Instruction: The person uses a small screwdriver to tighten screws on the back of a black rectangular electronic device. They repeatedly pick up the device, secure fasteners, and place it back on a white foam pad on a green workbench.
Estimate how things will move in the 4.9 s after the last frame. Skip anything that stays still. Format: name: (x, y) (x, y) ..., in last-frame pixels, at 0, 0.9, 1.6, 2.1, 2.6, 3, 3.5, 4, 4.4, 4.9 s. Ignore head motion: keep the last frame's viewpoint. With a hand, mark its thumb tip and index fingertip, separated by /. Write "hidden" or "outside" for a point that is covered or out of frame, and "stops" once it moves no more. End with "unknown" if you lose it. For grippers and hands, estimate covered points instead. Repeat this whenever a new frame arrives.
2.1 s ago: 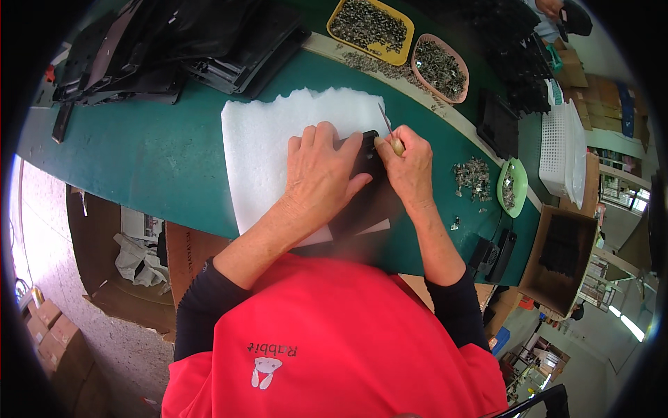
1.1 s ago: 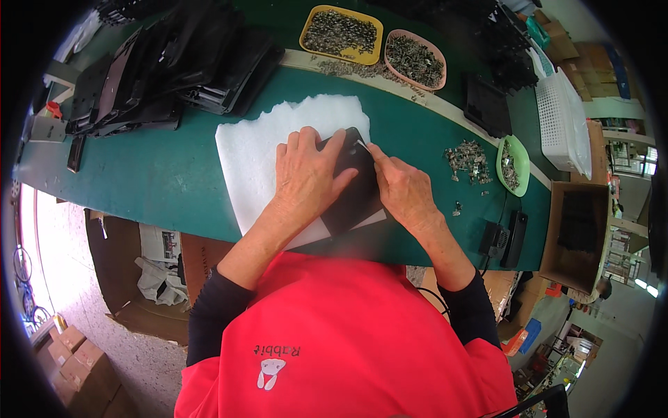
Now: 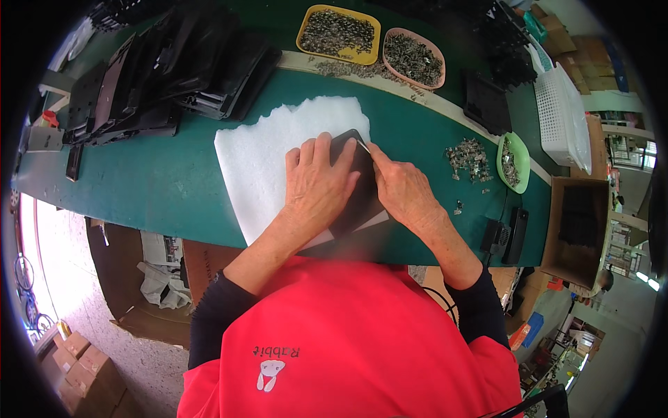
black rectangular device panel: (357, 193) (359, 188) (355, 186) (352, 191) (357, 188) (354, 189) (357, 185) (357, 191) (350, 187) (340, 183)
small yellow-handled screwdriver: (368, 150) (352, 158) hidden hidden (351, 162) (353, 161) (354, 161) (356, 160) (427, 127) (422, 129)
white foam pad: (276, 170) (286, 176) (285, 176) (285, 177) (285, 177) (285, 177) (285, 177) (285, 177) (303, 166) (317, 169)
left hand: (350, 176)/(354, 141) (347, 185)/(337, 159) (344, 190)/(339, 156) (343, 188)/(339, 155) (346, 188)/(337, 153) (345, 188)/(346, 158) (343, 189)/(348, 160) (347, 188)/(341, 149) (328, 159)/(336, 138) (341, 150)/(350, 132)
right hand: (380, 169)/(373, 146) (365, 181)/(358, 155) (357, 190)/(354, 159) (355, 181)/(353, 162) (357, 187)/(359, 162) (356, 192)/(360, 160) (357, 195)/(359, 181) (369, 176)/(369, 175) (418, 124)/(417, 123) (412, 98)/(413, 98)

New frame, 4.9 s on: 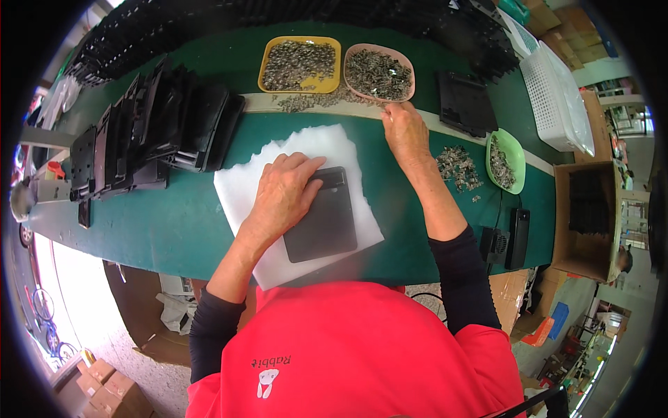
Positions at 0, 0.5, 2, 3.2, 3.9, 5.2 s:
black rectangular device panel: (318, 214) (324, 225) (323, 211) (300, 205) stops
small yellow-handled screwdriver: (393, 147) (378, 155) (376, 162) (363, 190) (332, 205) (341, 196)
white foam pad: (294, 204) (283, 209) (283, 209) (287, 226) (292, 225) (292, 225)
left hand: (315, 182)/(321, 163) (335, 176)/(336, 171) (334, 213)/(313, 178) (320, 178)/(330, 152) (322, 172)/(336, 153) (317, 169)/(336, 152)
right hand: (386, 113)/(387, 112) (349, 165)/(346, 165) (358, 165)/(360, 164) (370, 188)/(369, 185) (348, 195)/(346, 192) (350, 194)/(351, 190)

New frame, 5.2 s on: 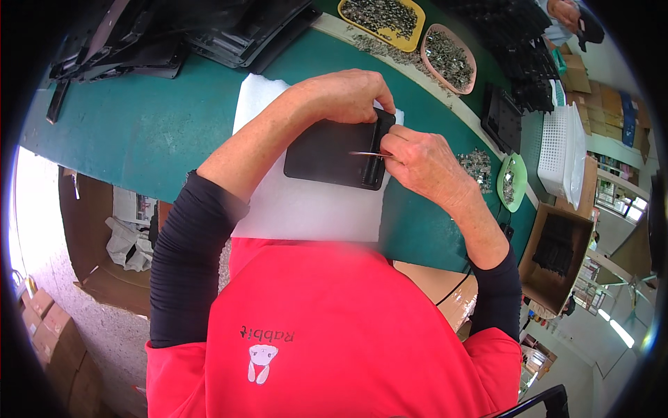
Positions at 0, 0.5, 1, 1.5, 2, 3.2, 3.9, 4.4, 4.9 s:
black rectangular device panel: (336, 149) (340, 152) (339, 161) (339, 163) (339, 165) (331, 152) (329, 152) (334, 152) (338, 157)
small yellow-handled screwdriver: (381, 156) (401, 157) (382, 158) (380, 157) (382, 160) (377, 159) (377, 165) (383, 159) (395, 142)
small metal spring contact: hidden hidden hidden hidden hidden hidden hidden (358, 106) (363, 121)
left hand: (366, 118)/(387, 111) (368, 140)/(381, 106) (368, 144)/(371, 107) (366, 143)/(373, 106) (365, 141)/(369, 115) (350, 31)/(359, 26) (375, 40)/(376, 38) (356, 100)/(351, 100) (363, 115)/(357, 116)
right hand: (391, 157)/(395, 153) (401, 173)/(394, 158) (390, 195)/(390, 157) (390, 195)/(388, 159) (393, 188)/(390, 172) (372, 170)/(380, 150) (370, 168)/(379, 148) (363, 169)/(378, 149) (379, 138)/(381, 135)

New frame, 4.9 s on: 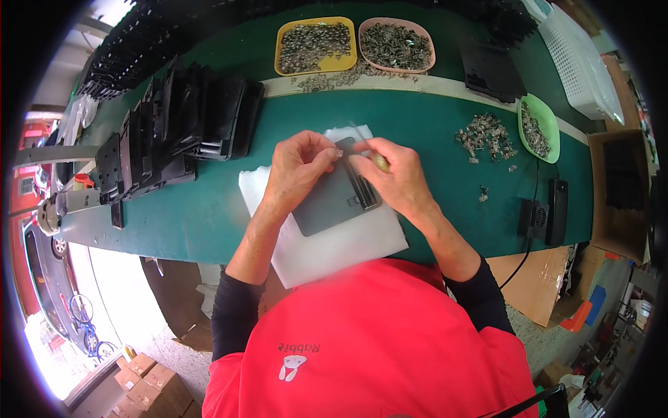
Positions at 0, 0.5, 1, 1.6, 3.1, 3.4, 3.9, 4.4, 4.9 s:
black rectangular device panel: (334, 193) (334, 193) (335, 192) (339, 191) (337, 191) (338, 192) (342, 196) (330, 189) (328, 207)
small yellow-handled screwdriver: (375, 156) (362, 123) (377, 169) (374, 174) (374, 173) (374, 174) (373, 174) (374, 167) (345, 174)
left hand: (335, 148)/(333, 151) (329, 147)/(327, 147) (331, 152)/(330, 148) (333, 150)/(332, 148) (328, 152)/(331, 148) (331, 154)/(333, 147) (335, 154)/(332, 152) (331, 146)/(323, 135) (324, 161)/(319, 162)
right hand: (355, 161)/(362, 155) (357, 127)/(363, 127) (361, 178)/(372, 166) (358, 181)/(368, 167) (360, 181)/(367, 165) (360, 180)/(372, 172) (360, 181)/(370, 169) (369, 174)/(371, 166) (368, 192)/(354, 173)

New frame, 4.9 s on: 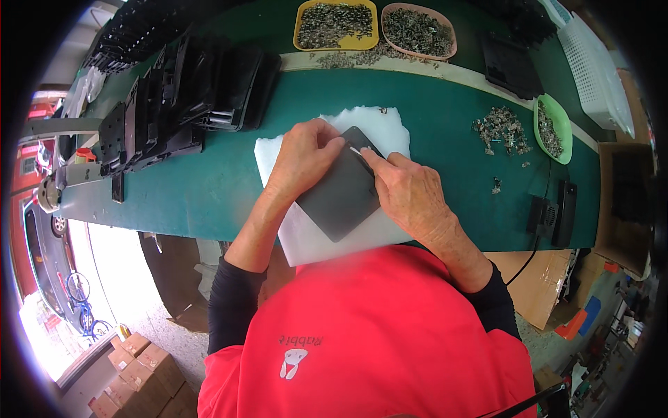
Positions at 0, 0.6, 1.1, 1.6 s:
small yellow-handled screwdriver: (360, 154) (357, 149) (369, 145) (384, 141)
left hand: (339, 139)/(333, 140) (339, 142)/(339, 141) (341, 146)/(344, 140) (331, 130)/(331, 122)
right hand: (383, 173)/(369, 153) (378, 170)/(365, 147) (372, 176)/(361, 155) (395, 146)/(381, 139)

